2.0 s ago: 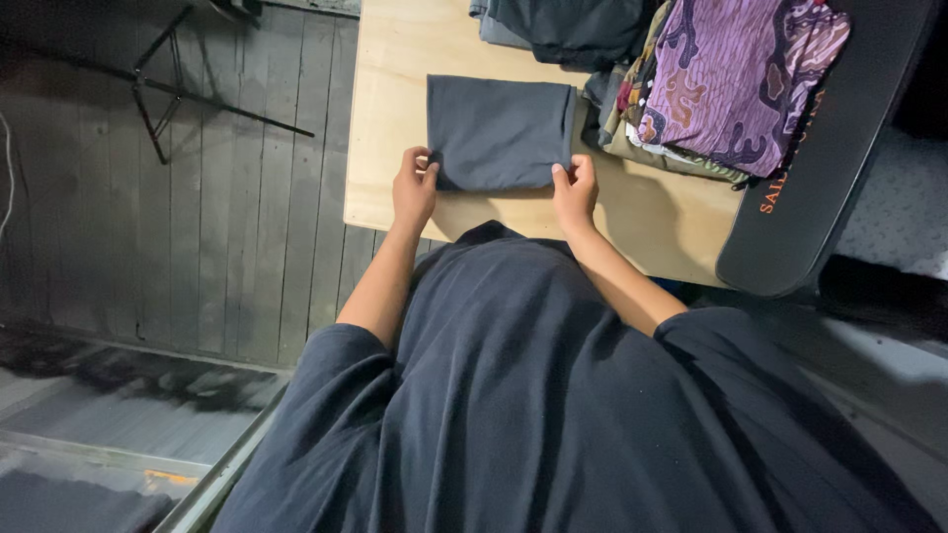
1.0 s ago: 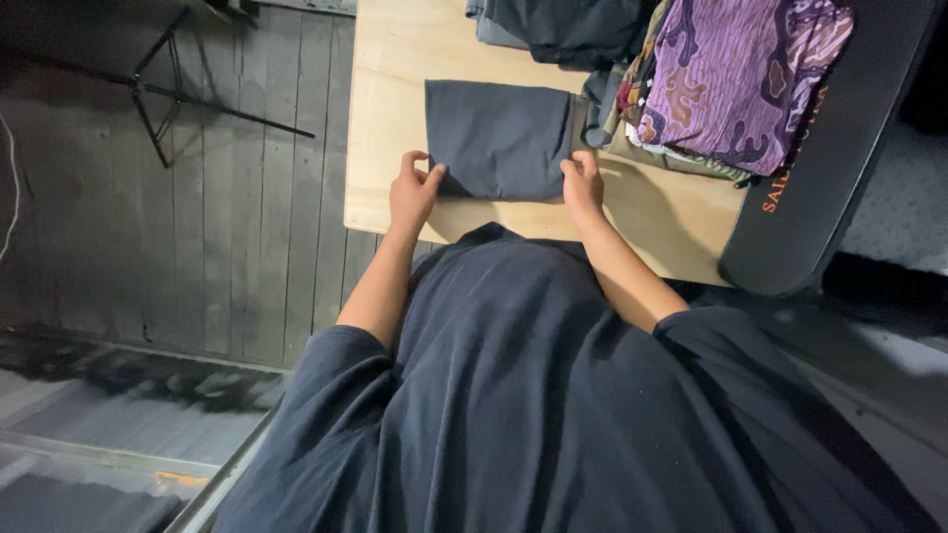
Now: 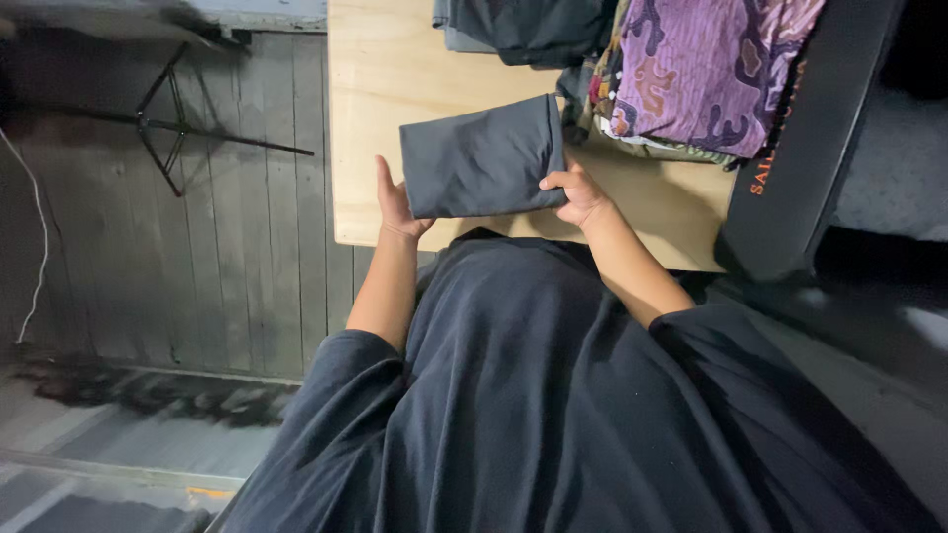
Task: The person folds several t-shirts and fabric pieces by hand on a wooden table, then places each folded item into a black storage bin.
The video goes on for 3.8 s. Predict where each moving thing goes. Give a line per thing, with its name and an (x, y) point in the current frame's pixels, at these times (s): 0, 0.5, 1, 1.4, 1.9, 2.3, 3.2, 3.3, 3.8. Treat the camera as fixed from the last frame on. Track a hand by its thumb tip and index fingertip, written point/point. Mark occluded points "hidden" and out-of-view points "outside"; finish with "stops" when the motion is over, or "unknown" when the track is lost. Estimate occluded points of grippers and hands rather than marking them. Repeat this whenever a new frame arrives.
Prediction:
dark gray folded t-shirt: (483, 157) (554, 111) (795, 73) outside outside outside outside outside hidden
left hand: (382, 159)/(438, 154) (427, 101)/(483, 84) (672, 23)/(706, 24) outside outside outside outside outside (556, 60)/(541, 33)
right hand: (546, 183)/(530, 143) (643, 170)/(635, 95) (905, 85)/(850, 42) outside outside outside outside outside (633, 67)/(648, 26)

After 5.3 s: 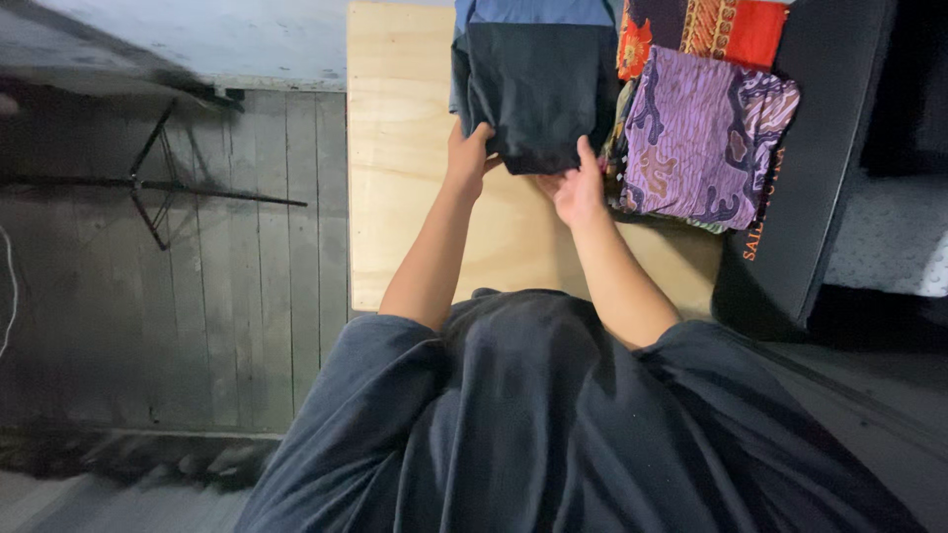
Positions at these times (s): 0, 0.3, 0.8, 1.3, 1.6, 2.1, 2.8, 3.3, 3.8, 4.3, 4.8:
black folded garment: (536, 96) (500, 149) (489, 194) (488, 195) (487, 191) (489, 189) stops
left hand: (489, 130)/(486, 115) (454, 189)/(450, 178) (428, 220)/(415, 221) (442, 163)/(431, 165) (446, 162)/(441, 166) (449, 153)/(442, 147) (441, 145)/(435, 144) (454, 169)/(439, 177) (451, 196)/(436, 194) (442, 206)/(430, 208) (438, 198)/(421, 185)
right hand: (579, 140)/(556, 148) (547, 167)/(552, 154) (546, 206)/(558, 199) (531, 179)/(540, 185) (524, 183)/(526, 180) (532, 174)/(540, 172) (530, 178)/(539, 158) (547, 208)/(558, 207) (530, 209)/(543, 205) (534, 193)/(547, 190) (543, 178)/(552, 171)

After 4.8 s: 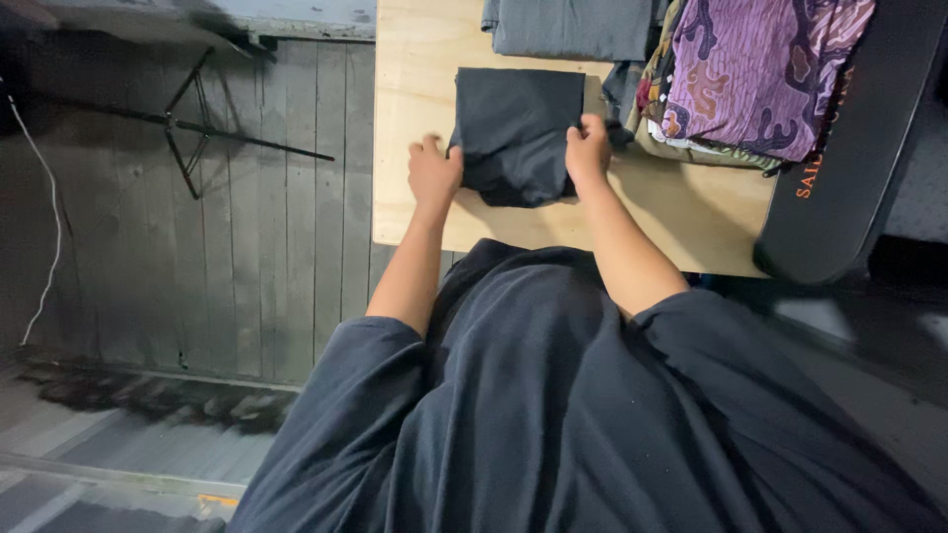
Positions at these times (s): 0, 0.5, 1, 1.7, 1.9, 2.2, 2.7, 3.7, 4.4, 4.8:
black folded garment: (517, 135) (518, 142) (523, 158) (515, 170) (514, 171) (521, 151) (654, 86) (892, 94) (868, 92) (884, 92)
left hand: (455, 151)/(436, 138) (502, 153)/(489, 117) (515, 146)/(504, 109) (486, 145)/(485, 135) (474, 146)/(478, 127) (418, 110)/(477, 101) (595, 19)/outside outside outside outside
right hand: (571, 127)/(582, 120) (537, 170)/(554, 126) (538, 165)/(556, 121) (549, 156)/(552, 137) (552, 168)/(551, 140) (589, 143)/(584, 116) (878, 73)/(820, 44) outside outside outside

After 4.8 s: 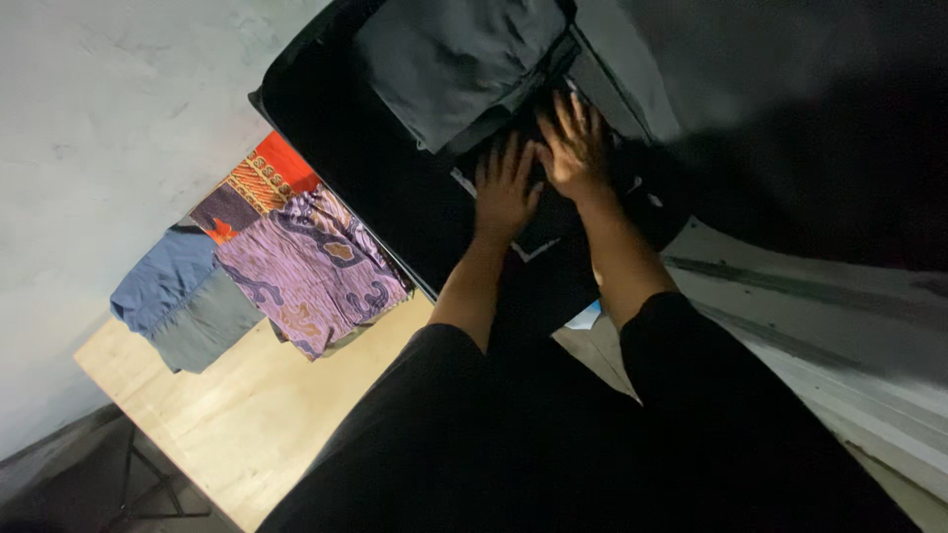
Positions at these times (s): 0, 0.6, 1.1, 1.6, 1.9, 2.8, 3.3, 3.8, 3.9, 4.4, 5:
black folded garment: (541, 166) (548, 168) (601, 117) (601, 117) (601, 117) (601, 117) (601, 117) (601, 117) (601, 117) hidden hidden
purple patterned fabric: (311, 269) (311, 269) (311, 269) (311, 269) (311, 269) (319, 268) (305, 258) (249, 353) (229, 379) (259, 397) (308, 376)
left hand: (540, 182)/(526, 141) (524, 186)/(497, 152) (410, 254)/(399, 245) (325, 289)/(287, 277) (318, 254)/(265, 244) (314, 276)/(297, 259) (311, 278)/(313, 274) (279, 319)/(295, 305) (259, 343)/(274, 326) (228, 425)/(247, 400) (301, 409)/(302, 407)
right hand: (536, 141)/(539, 108) (559, 134)/(577, 103) (429, 209)/(426, 187) (337, 267)/(319, 249) (327, 243)/(308, 219) (333, 216)/(318, 197) (337, 300)/(313, 289) (258, 380)/(242, 379) (253, 425)/(236, 417) (325, 364)/(322, 355) (363, 341)/(370, 335)

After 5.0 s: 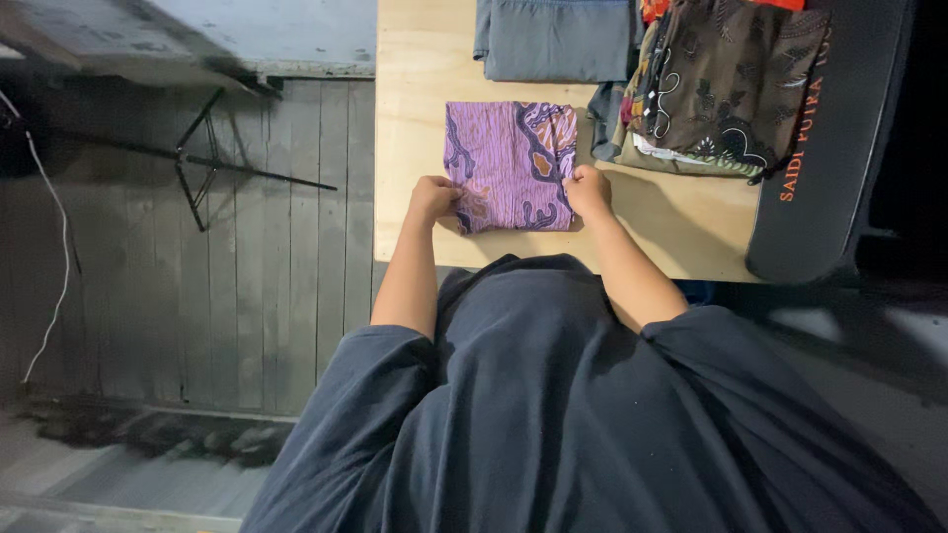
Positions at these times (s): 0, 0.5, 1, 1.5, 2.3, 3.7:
purple patterned fabric: (510, 166) (522, 178) (512, 179) (513, 178) (510, 183) (522, 184)
left hand: (458, 190)/(454, 189) (467, 161)/(469, 164) (464, 160)/(454, 159) (456, 151)/(452, 151) (460, 153)/(451, 155) (502, 182)/(491, 149)
right hand: (564, 182)/(574, 183) (555, 183)/(571, 175) (550, 185)/(559, 185) (548, 181)/(557, 183) (554, 150)/(568, 146) (535, 184)/(548, 144)

